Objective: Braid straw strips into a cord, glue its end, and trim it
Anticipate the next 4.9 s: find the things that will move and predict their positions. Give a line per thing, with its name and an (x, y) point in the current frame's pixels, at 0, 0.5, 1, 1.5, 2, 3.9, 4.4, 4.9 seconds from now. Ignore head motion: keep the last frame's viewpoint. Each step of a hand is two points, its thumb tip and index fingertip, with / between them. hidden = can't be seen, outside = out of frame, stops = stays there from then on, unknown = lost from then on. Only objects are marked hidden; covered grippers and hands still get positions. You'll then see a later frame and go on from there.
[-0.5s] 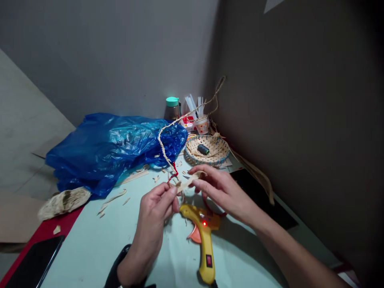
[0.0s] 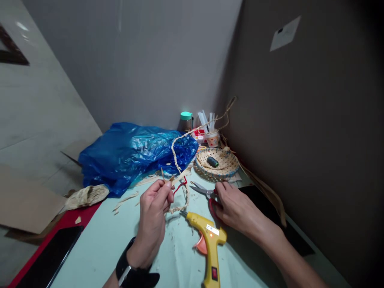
red-handled scissors: (212, 197) (211, 201) (214, 205) (211, 205) (213, 206) (223, 219) stops
braided straw cord: (178, 168) (170, 163) (174, 166) (173, 165) (175, 165) (167, 169) (172, 171) (178, 170)
left hand: (173, 181)/(169, 191) (164, 178)/(164, 190) (171, 179)/(171, 190) (181, 184)/(180, 196) (181, 185)/(178, 198) (176, 184)/(172, 197) (194, 198)/(189, 214) (197, 199)/(194, 214)
right hand: (218, 200)/(216, 196) (200, 210)/(201, 197) (199, 209)/(202, 202) (197, 210)/(201, 205) (201, 205)/(207, 211) unknown

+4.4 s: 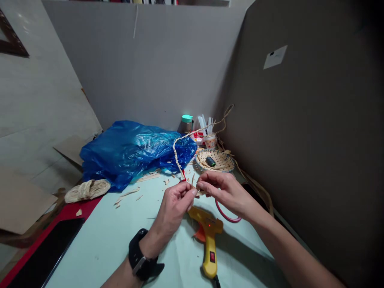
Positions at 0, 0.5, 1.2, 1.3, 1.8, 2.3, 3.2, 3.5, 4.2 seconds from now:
left hand: (198, 189)/(193, 203) (200, 191)/(197, 203) (198, 192)/(200, 202) (199, 191)/(196, 204) (202, 196)/(203, 206) (201, 194)/(203, 201) (195, 189)/(202, 190) (200, 195)/(206, 193) (181, 195)/(189, 192)
right hand: (197, 185)/(198, 192) (202, 185)/(202, 190) (205, 185)/(206, 184) (205, 187)/(205, 188) (201, 193)/(200, 196) (207, 196)/(203, 199) (199, 187)/(204, 193) (201, 187)/(206, 186) (200, 186)/(202, 190)

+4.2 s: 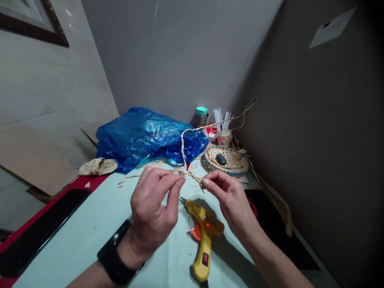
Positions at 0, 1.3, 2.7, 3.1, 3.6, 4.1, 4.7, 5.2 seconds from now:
red-handled scissors: (252, 208) (252, 208) (252, 208) (252, 208) (252, 208) (225, 195) (227, 174) (233, 184)
braided straw cord: (184, 158) (181, 160) (192, 159) (195, 154) (192, 153) (185, 150) (183, 153) (185, 156)
left hand: (179, 184)/(188, 182) (192, 190)/(195, 190) (201, 204)/(201, 215) (201, 199)/(200, 209) (192, 194)/(191, 200) (178, 182)/(182, 185) (178, 187)/(186, 172) (180, 193)/(189, 174)
right hand: (203, 179)/(205, 184) (194, 190)/(197, 197) (202, 179)/(209, 193) (205, 178)/(209, 189) (227, 162)/(220, 167) (232, 202)/(226, 195) (220, 179)/(219, 165) unknown

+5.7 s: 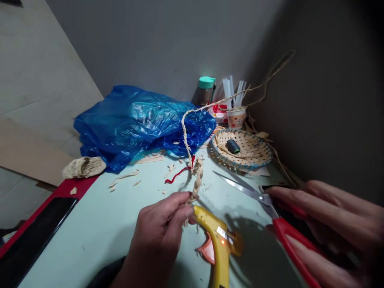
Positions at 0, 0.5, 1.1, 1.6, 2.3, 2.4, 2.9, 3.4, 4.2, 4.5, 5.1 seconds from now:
red-handled scissors: (274, 213) (224, 205) (211, 201) (214, 204) (210, 211) (210, 211) (213, 211) (207, 201) (215, 195) (223, 188) (224, 188)
braided straw cord: (189, 153) (181, 152) (170, 152) (168, 148) (171, 148) (171, 149) (167, 150) (173, 151) (174, 149) (176, 148) (177, 153)
left hand: (188, 204)/(195, 201) (203, 213)/(203, 222) (191, 206)/(195, 216) (194, 210)/(197, 220) (204, 218)/(203, 223) (206, 220)/(205, 224) (203, 218)/(205, 223) (196, 205)/(197, 217) (171, 191)/(169, 195) (169, 187)/(169, 193) (171, 187)/(166, 193)
right hand: (280, 226)/(270, 196) (232, 213)/(222, 185) (214, 209)/(207, 184) (219, 211)/(214, 185) (217, 219)/(208, 193) (220, 223)/(208, 194) (218, 224)/(210, 193) (213, 205)/(205, 190) (219, 201)/(215, 187) (227, 195)/(224, 182) (227, 194)/(222, 184)

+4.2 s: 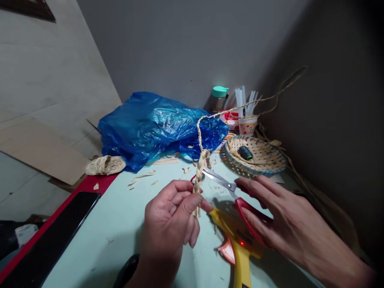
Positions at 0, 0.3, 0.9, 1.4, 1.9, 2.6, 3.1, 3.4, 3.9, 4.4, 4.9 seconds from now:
red-handled scissors: (238, 196) (241, 190) (242, 189) (248, 189) (255, 183) (257, 187) (248, 184) (253, 182) (244, 202) stops
braided straw cord: (202, 151) (203, 151) (204, 155) (215, 153) (214, 154) (216, 155) (217, 160) (220, 158) (217, 152) (213, 152) (214, 151)
left hand: (200, 188)/(197, 193) (197, 185)/(196, 191) (199, 185)/(194, 191) (217, 196)/(207, 200) (221, 203)/(211, 181) (221, 211)/(218, 193) (239, 243)/(225, 193) (241, 251)/(225, 188) (236, 251)/(216, 179) (230, 238)/(215, 187) (229, 235)/(214, 185)
right hand: (240, 203)/(235, 189) (246, 198)/(240, 186) (247, 197)/(240, 188) (265, 195)/(253, 188) (258, 190)/(253, 176) (254, 194)/(253, 179) (245, 197)/(247, 180) (250, 199)/(255, 174) (252, 208)/(250, 187) (259, 208)/(250, 190) (264, 207)/(254, 198)

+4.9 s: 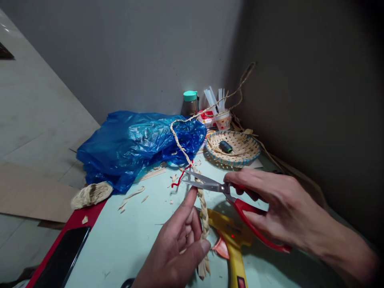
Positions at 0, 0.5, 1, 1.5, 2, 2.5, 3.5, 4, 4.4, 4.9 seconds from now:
red-handled scissors: (232, 194) (243, 182) (238, 179) (234, 178) (239, 176) stops
braided straw cord: (187, 158) (188, 157) (189, 159) (189, 165) (187, 165) (188, 166) (197, 163) (194, 161) (190, 159) (191, 162)
left hand: (209, 236)/(195, 189) (210, 237)/(193, 187) (214, 235)/(197, 190) (201, 211)/(197, 211) (197, 208)/(194, 206) (200, 209)/(195, 209) (214, 210)/(225, 215) (213, 201)/(207, 203) (208, 195)/(202, 200) (213, 203)/(206, 206)
right hand: (238, 199)/(228, 193) (234, 185)/(232, 175) (233, 182)/(232, 174) (238, 183)/(235, 181) (209, 211)/(204, 210) (204, 217)/(205, 217) (224, 205)/(222, 211) (216, 204)/(212, 196) (215, 198)/(217, 202) (221, 231)/(216, 238)

